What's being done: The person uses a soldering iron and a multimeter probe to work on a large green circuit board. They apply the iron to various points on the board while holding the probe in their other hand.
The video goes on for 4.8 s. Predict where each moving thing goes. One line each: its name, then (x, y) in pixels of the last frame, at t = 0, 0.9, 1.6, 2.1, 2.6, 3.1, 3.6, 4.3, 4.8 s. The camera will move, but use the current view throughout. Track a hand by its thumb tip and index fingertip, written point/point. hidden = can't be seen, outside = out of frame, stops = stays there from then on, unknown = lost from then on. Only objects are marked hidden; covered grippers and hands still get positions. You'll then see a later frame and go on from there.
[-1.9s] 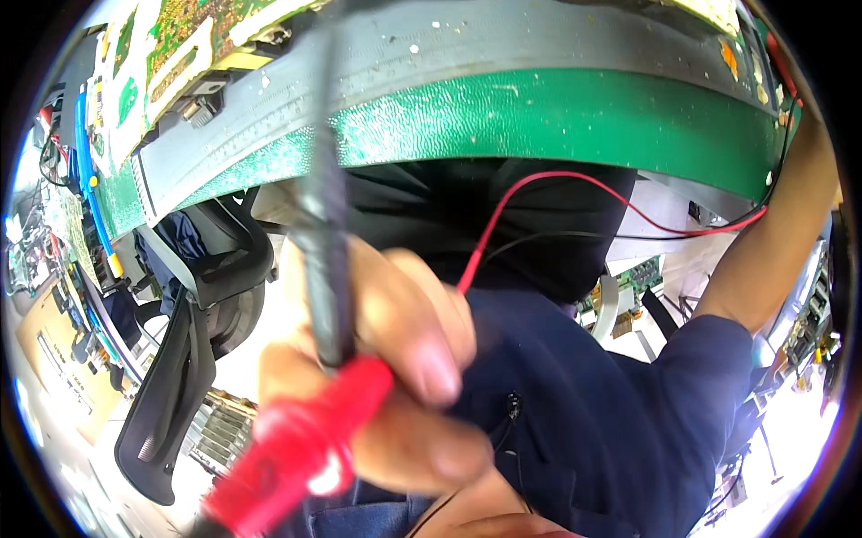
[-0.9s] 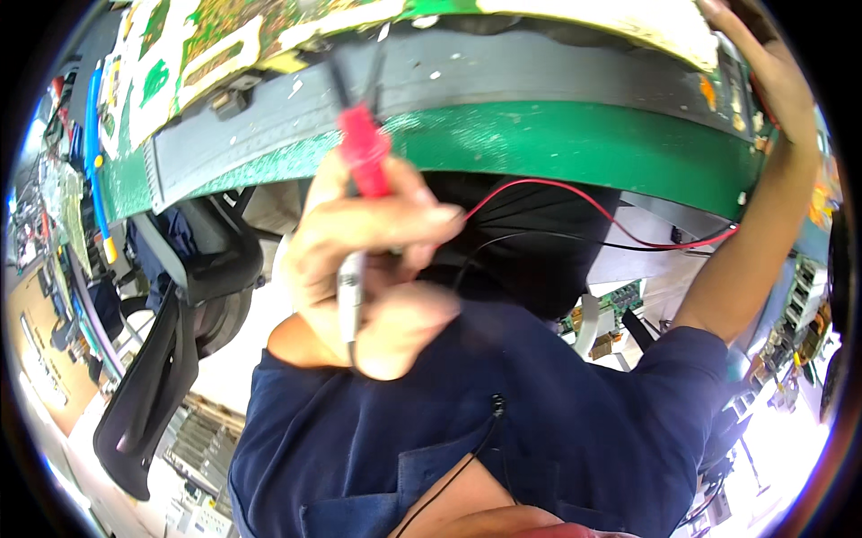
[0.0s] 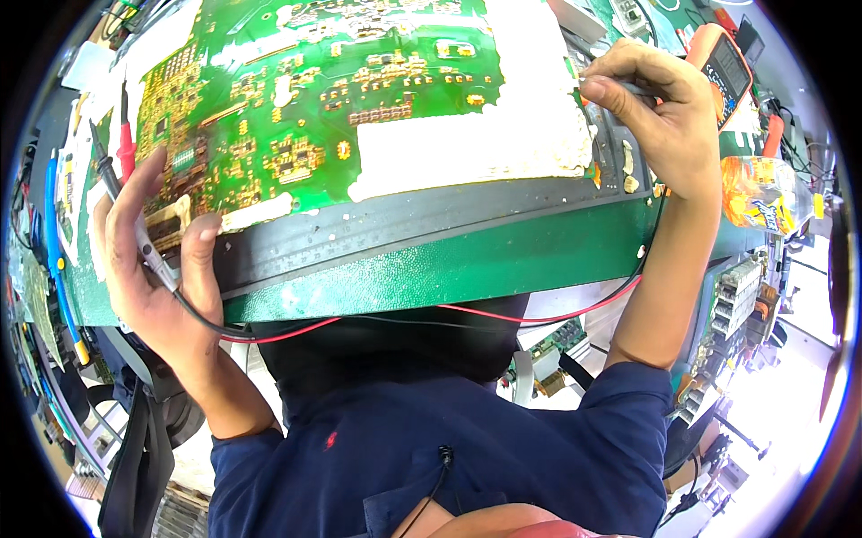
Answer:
red and black multimeter probes: (119, 175) (139, 166) (139, 165) (139, 163) (142, 165) (143, 163) (140, 166) (149, 158) (146, 155)
left hand: (208, 202)/(158, 158) (214, 205)/(179, 163) (200, 197)/(177, 161) (204, 198)/(177, 161) (201, 201)/(179, 161) (214, 199)/(183, 169) (217, 200)/(180, 169) (216, 197)/(190, 163) (221, 189)/(188, 161)
right hand: (585, 86)/(591, 79) (589, 80)/(597, 73) (571, 85)/(580, 76) (575, 85)/(588, 75) (571, 79)/(584, 73) (572, 85)/(577, 71) (599, 92)/(605, 85) (596, 85)/(608, 83) (603, 83)/(636, 82)

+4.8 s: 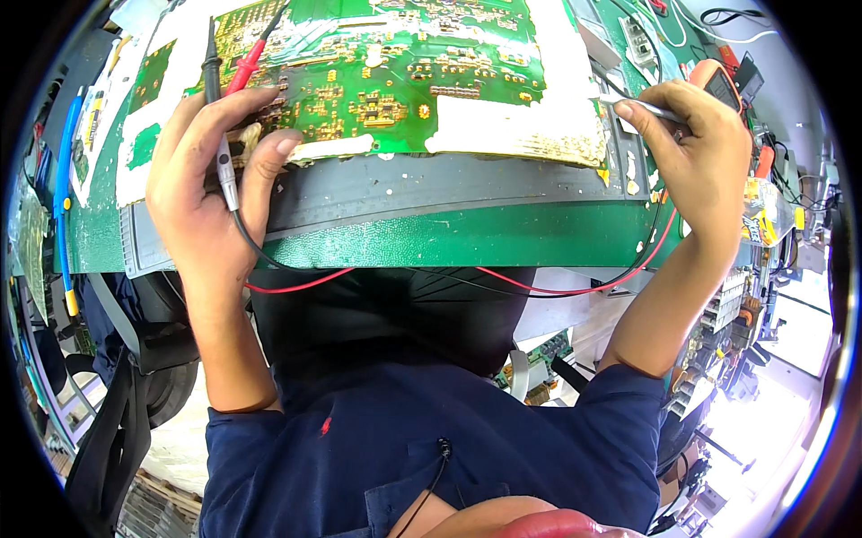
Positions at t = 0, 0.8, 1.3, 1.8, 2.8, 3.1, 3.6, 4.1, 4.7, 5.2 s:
silver metal scraping tool: (638, 106) (637, 114) (633, 118) (638, 101) (625, 103) (615, 94) (637, 56) (645, 115) (640, 117) (645, 128)
right hand: (621, 102)/(646, 105) (609, 110)/(614, 108) (607, 111)/(615, 113) (612, 102)/(655, 97) (596, 107)/(596, 80) (591, 88)/(589, 75) (607, 50)/(614, 48) (630, 115)/(633, 118) (613, 112)/(617, 108) (625, 122)/(637, 118)

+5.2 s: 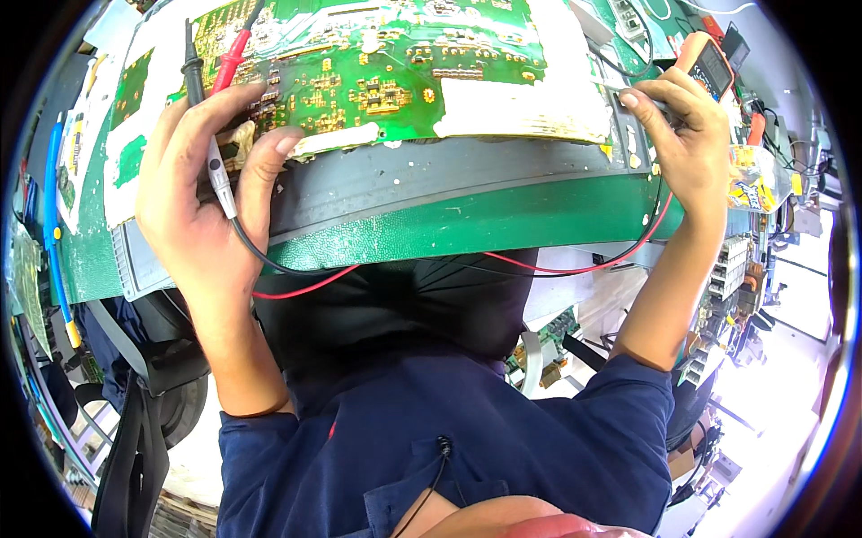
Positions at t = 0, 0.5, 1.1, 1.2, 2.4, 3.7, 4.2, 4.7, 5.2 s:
silver metal scraping tool: (641, 100) (638, 98) (632, 97) (632, 97) (632, 104) (622, 101) (636, 93) (620, 81) (619, 75)
left hand: (290, 126)/(255, 89) (271, 132)/(246, 93) (282, 138)/(246, 98) (285, 141)/(249, 98) (284, 135)/(249, 94) (284, 129)/(252, 92) (278, 131)/(247, 93) (269, 129)/(245, 93) (287, 125)/(252, 92)
right hand: (622, 95)/(633, 91) (624, 96)/(638, 94) (618, 97)/(634, 91) (616, 95)/(630, 89) (611, 99)/(625, 96) (594, 89)/(615, 92) (605, 78)/(614, 85) (608, 86)/(620, 76) (610, 81)/(625, 66)

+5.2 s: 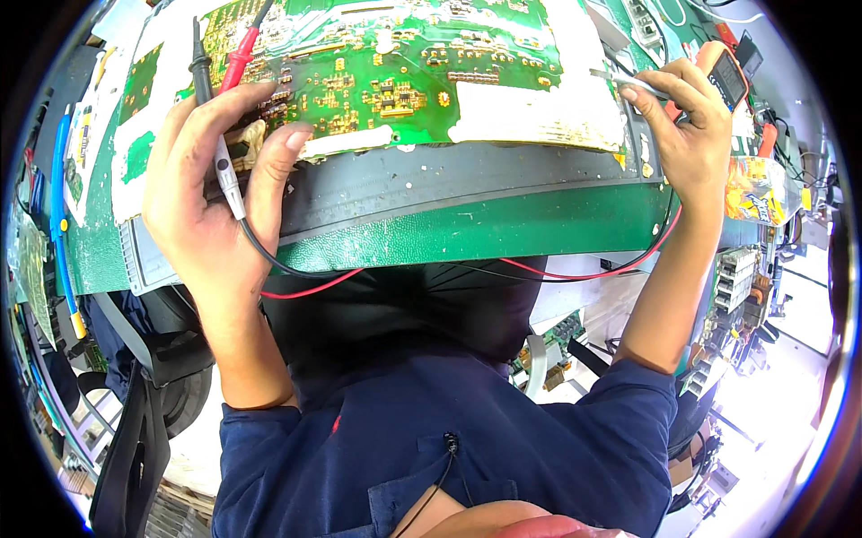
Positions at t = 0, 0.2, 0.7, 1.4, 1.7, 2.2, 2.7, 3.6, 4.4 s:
silver metal scraping tool: (636, 83) (629, 80) (625, 75) (623, 66) (625, 72) (618, 68) (606, 67) (625, 102) (573, 56)
left hand: (301, 124)/(265, 89) (290, 127)/(262, 89) (299, 118)/(268, 85) (287, 120)/(254, 89) (284, 126)/(251, 95) (281, 128)/(248, 93) (284, 129)/(253, 93) (281, 124)/(258, 88) (286, 117)/(263, 85)
right hand: (626, 89)/(641, 75) (616, 88)/(630, 70) (612, 80)/(624, 67) (594, 62)/(609, 61) (598, 73)/(620, 74) (595, 68)/(616, 66) (582, 62)/(605, 66) (585, 69)/(561, 54) (568, 55)/(560, 41)

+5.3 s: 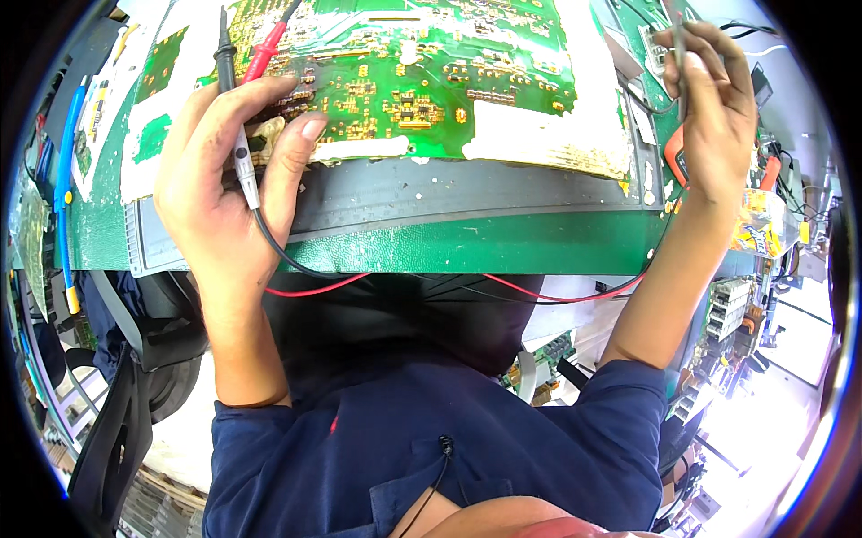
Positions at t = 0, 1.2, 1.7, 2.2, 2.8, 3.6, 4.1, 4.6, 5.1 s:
red and black multimeter probes: (241, 66) (254, 130) (255, 132) (261, 134) (252, 137) (242, 62) (242, 63) stops
silver metal scraping tool: (679, 56) (550, 19) (545, 14) (553, 3) (552, 1) (652, 24) (602, 83) (593, 72) (631, 87)
left hand: (307, 118)/(284, 82) (325, 116)/(299, 73) (326, 113)/(300, 73) (328, 115)/(297, 74) (323, 115)/(299, 72) (314, 117)/(287, 79) (303, 122)/(285, 81) (300, 120)/(284, 80) (297, 122)/(277, 84)
right hand: (693, 58)/(678, 25) (543, 34)/(563, 34) (534, 20)/(559, 38) (543, 18)/(562, 38) (544, 1)/(573, 51) (639, 15)/(623, 23) (604, 92)/(584, 80) (607, 89)/(586, 78) (600, 105)/(598, 96)

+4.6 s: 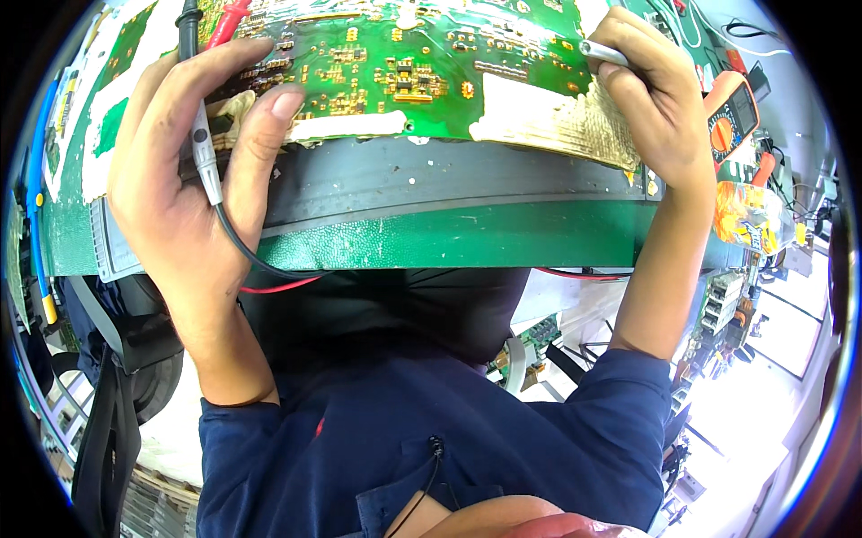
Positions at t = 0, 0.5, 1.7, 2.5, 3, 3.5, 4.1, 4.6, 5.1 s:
red and black multimeter probes: (206, 31) (200, 34) (184, 42) (186, 44) (189, 40) (173, 49) (192, 44) (208, 37) (206, 37)
silver metal scraping tool: (606, 54) (646, 73) (650, 68) (644, 64) (628, 54) (643, 58) (638, 54) (626, 56) (638, 48)
left hand: (273, 93)/(256, 47) (269, 96)/(247, 52) (249, 112)/(223, 69) (254, 106)/(230, 62) (258, 104)/(237, 62) (255, 107)/(231, 64) (255, 106)/(233, 63) (345, 154)/(251, 59) (339, 152)/(261, 55)
right hand: (620, 73)/(599, 59) (612, 89)/(610, 79) (686, 24)/(669, 38) (679, 27)/(657, 39) (654, 14)/(631, 31) (689, 30)/(656, 37) (673, 14)/outside (656, 14)/(655, 2) (670, 2)/outside

